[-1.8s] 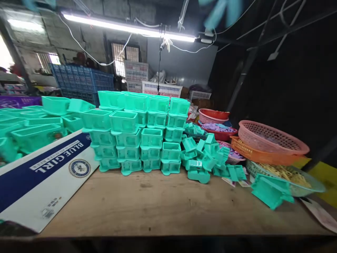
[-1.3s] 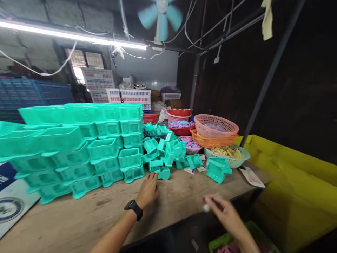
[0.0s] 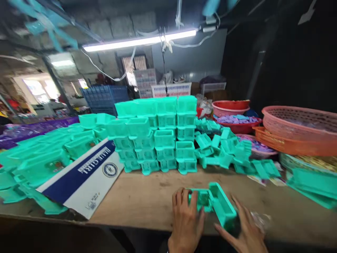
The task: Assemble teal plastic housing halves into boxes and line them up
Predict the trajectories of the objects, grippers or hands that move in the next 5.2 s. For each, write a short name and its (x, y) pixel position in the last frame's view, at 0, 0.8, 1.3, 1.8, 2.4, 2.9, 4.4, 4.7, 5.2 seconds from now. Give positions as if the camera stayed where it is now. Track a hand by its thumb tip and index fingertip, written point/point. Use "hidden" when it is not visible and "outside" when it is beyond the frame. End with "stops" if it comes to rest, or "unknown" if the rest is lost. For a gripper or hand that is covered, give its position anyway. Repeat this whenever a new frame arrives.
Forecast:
teal plastic housing half with inner block: (201, 199) (189, 202) (182, 205) (182, 203) (183, 204) (182, 204) (178, 208) (178, 211) (180, 215)
teal plastic housing half: (222, 204) (206, 205) (197, 206) (193, 205) (192, 206) (191, 207) (190, 213) (191, 216) (193, 226)

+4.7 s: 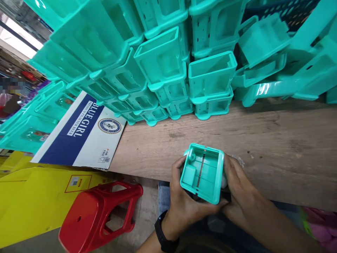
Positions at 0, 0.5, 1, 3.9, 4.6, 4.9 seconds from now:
teal plastic housing half with inner block: (194, 171) (196, 173) (195, 174) (197, 166) (199, 164) (196, 166)
teal plastic housing half: (212, 176) (215, 185) (213, 185) (203, 188) (200, 191) (205, 186)
left hand: (229, 202)/(187, 159) (219, 213)/(193, 163) (225, 214)/(192, 160) (216, 214)/(195, 157) (211, 207)/(196, 158) (212, 208)/(193, 158)
right hand: (224, 197)/(213, 152) (216, 203)/(223, 164) (223, 205)/(219, 163) unknown

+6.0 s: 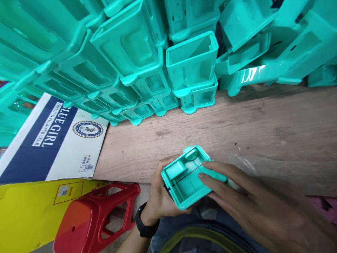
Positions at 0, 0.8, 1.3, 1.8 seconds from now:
teal plastic housing half with inner block: (183, 167) (184, 164) (184, 164) (188, 162)
teal plastic housing half: (194, 187) (204, 178) (204, 177) (202, 180)
left hand: (201, 206)/(177, 159) (202, 205)/(178, 161) (201, 200)/(180, 160) (203, 198)/(181, 158)
right hand: (225, 184)/(200, 178) (188, 209)/(179, 200) (192, 204)/(174, 197) unknown

